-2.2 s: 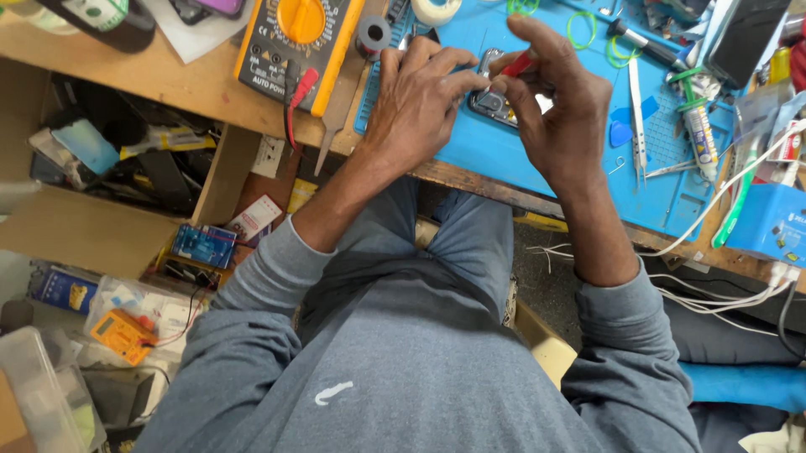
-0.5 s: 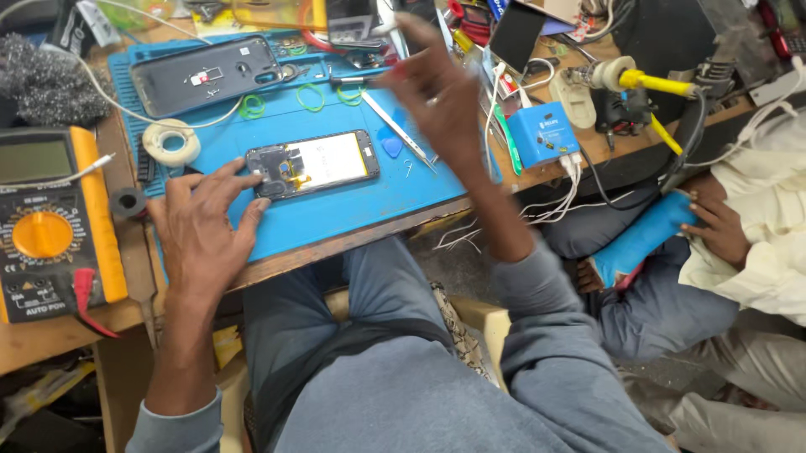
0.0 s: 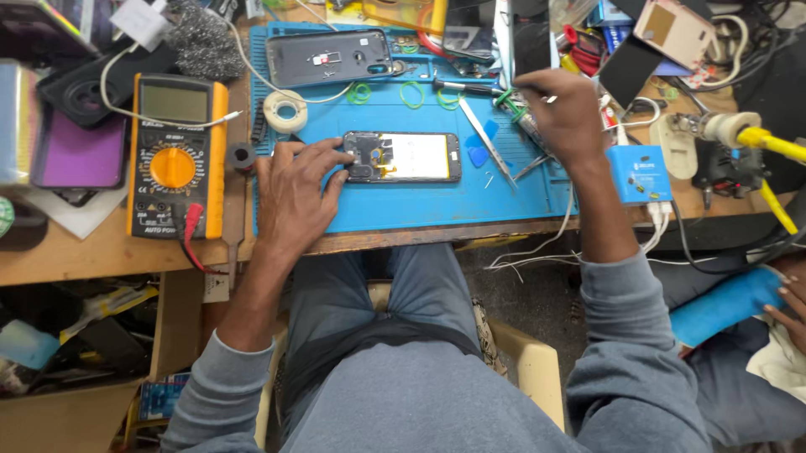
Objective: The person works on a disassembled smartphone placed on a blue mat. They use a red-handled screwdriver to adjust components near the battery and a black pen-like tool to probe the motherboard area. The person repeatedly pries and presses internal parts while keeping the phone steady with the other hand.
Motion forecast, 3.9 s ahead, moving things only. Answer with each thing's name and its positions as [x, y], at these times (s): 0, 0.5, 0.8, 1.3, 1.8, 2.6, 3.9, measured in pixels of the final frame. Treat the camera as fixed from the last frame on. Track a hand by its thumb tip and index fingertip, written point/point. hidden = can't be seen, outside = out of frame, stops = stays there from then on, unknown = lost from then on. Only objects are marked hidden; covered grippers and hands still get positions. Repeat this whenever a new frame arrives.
red-handled screwdriver: [514, 100] [530, 107] [538, 110] stops
black pen-like screwdriver: [461, 87] [423, 105] [395, 118] [367, 135] [344, 130] [346, 139] outside
left hand: [345, 177]/[349, 157] [328, 167]/[335, 136] [327, 165]/[343, 145] [322, 164]/[342, 146] [320, 165]/[341, 146] [319, 167]/[342, 152] [324, 165]/[341, 139]
right hand: [522, 93]/[519, 81] [482, 69]/[487, 55] [389, 126]/[430, 72] [356, 149]/[378, 103] [335, 140]/[330, 99] [333, 157]/[331, 110] outside

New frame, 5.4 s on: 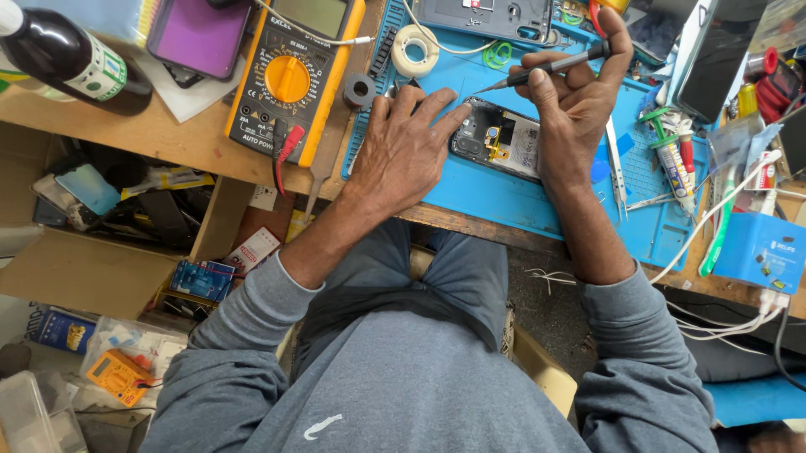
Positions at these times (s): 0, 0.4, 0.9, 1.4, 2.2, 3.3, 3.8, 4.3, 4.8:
black pen-like screwdriver: [544, 69] [547, 69] [542, 73] [540, 73] [516, 72] [500, 59] [506, 59] [510, 61] [500, 57]
right hand: [534, 69]/[607, 16] [536, 70]/[612, 18] [533, 75]/[602, 20] [531, 75]/[599, 18] [502, 79]/[547, 26] [484, 71]/[509, 13] [486, 71]/[513, 12] [480, 71]/[513, 12] [474, 73]/[494, 14]

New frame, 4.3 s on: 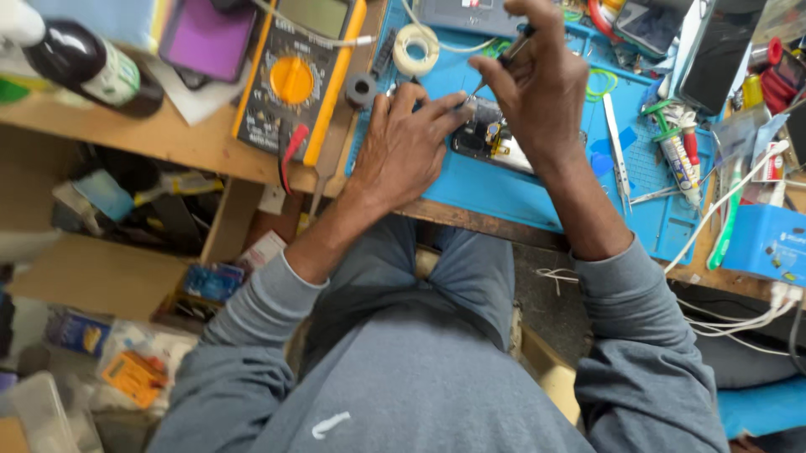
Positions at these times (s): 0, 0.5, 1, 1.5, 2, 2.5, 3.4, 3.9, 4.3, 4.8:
black pen-like screwdriver: [508, 53] [498, 49] [501, 54] [547, 42] outside outside [548, 56] [531, 94] stops
left hand: [439, 141]/[466, 110] [439, 140]/[466, 109] [438, 140]/[465, 110] [435, 140]/[458, 115] [438, 138]/[460, 118] [432, 127]/[454, 108] [427, 128]/[444, 114] [431, 132]/[445, 126] [435, 131]/[449, 125] [435, 132]/[451, 125]
right hand: [479, 65]/[509, 4] [473, 66]/[490, 6] [477, 65]/[501, 9] [535, 40]/outside outside outside [539, 54]/[604, 2] [522, 93]/[578, 47] stops

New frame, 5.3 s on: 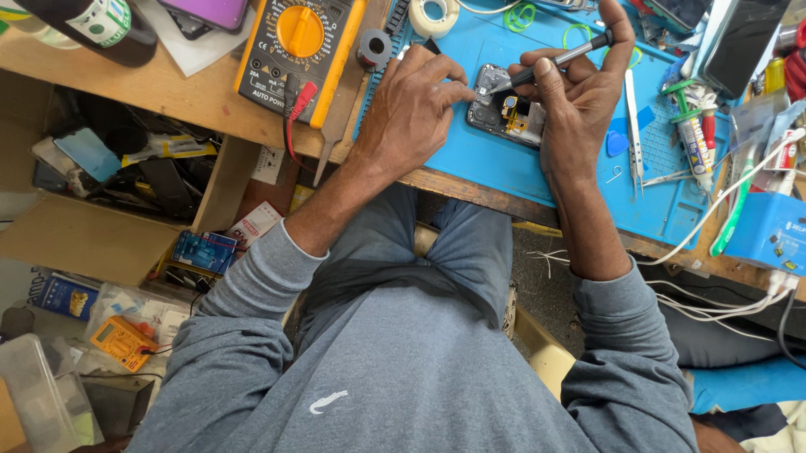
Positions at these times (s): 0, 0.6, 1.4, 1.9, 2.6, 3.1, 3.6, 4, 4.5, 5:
black pen-like screwdriver: [549, 65] [540, 68] [513, 56] [514, 59] [511, 60] [537, 54] outside outside [570, 38] [556, 62]
left hand: [453, 102]/[468, 97] [453, 106]/[468, 100] [474, 129]/[472, 42] [473, 129]/[475, 44] [474, 133]/[473, 51] [471, 131]/[474, 55] [462, 113]/[468, 47] [460, 108]/[468, 46] [451, 102]/[465, 60] [452, 99]/[467, 81]
right hand: [540, 60]/[610, 7] [520, 71]/[587, 21] [486, 72]/[516, 16] [486, 73]/[517, 20] [484, 74]/[515, 22] [528, 49]/outside outside outside [555, 32]/outside [538, 58]/[598, 22]

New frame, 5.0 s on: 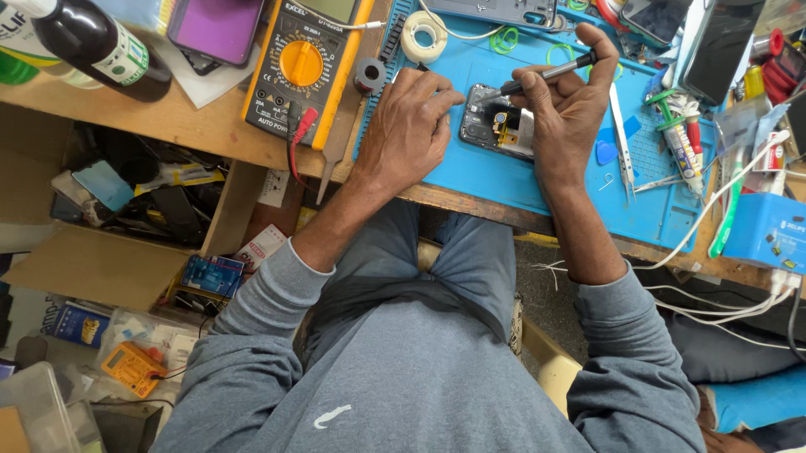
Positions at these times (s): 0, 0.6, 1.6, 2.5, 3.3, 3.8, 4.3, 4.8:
black pen-like screwdriver: [542, 77] [537, 79] [537, 82] [538, 84] [511, 73] [508, 71] [504, 69] [499, 57]
left hand: [445, 116]/[458, 98] [446, 120]/[461, 100] [446, 122]/[462, 101] [446, 124]/[462, 104] [447, 125]/[461, 103] [471, 144]/[459, 63] stops
right hand: [524, 74]/[578, 39] [523, 73]/[578, 39] [523, 79]/[580, 46] [521, 83]/[582, 49] [500, 84]/[527, 38] [482, 76]/[505, 25] [476, 82]/[497, 30] [473, 76]/[489, 18]

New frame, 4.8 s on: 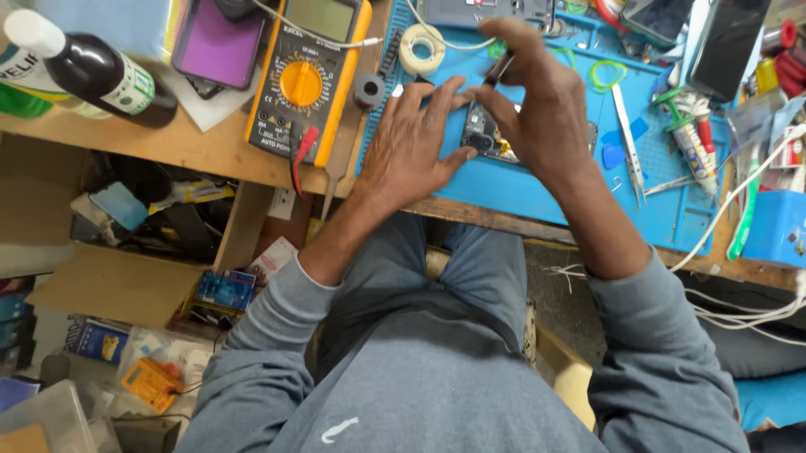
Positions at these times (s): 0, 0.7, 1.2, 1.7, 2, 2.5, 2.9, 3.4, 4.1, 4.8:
black pen-like screwdriver: [497, 69] [501, 76] [502, 72] [497, 89] [513, 86] outside outside [580, 41] [562, 102] [564, 104]
left hand: [472, 154]/[459, 74] [473, 155]/[459, 76] [471, 156]/[460, 80] [473, 157]/[462, 84] [471, 159]/[463, 90] [474, 160]/[467, 123] [476, 150]/[467, 104] [470, 149]/[468, 107] [478, 157]/[476, 110] [479, 160]/[480, 114]
right hand: [473, 89]/[485, 32] [467, 89]/[485, 37] [474, 88]/[495, 36] [484, 100]/[502, 48] [489, 93]/[520, 36] outside outside [567, 56]/[637, 2] [549, 107]/[603, 71] [553, 109]/[608, 65]

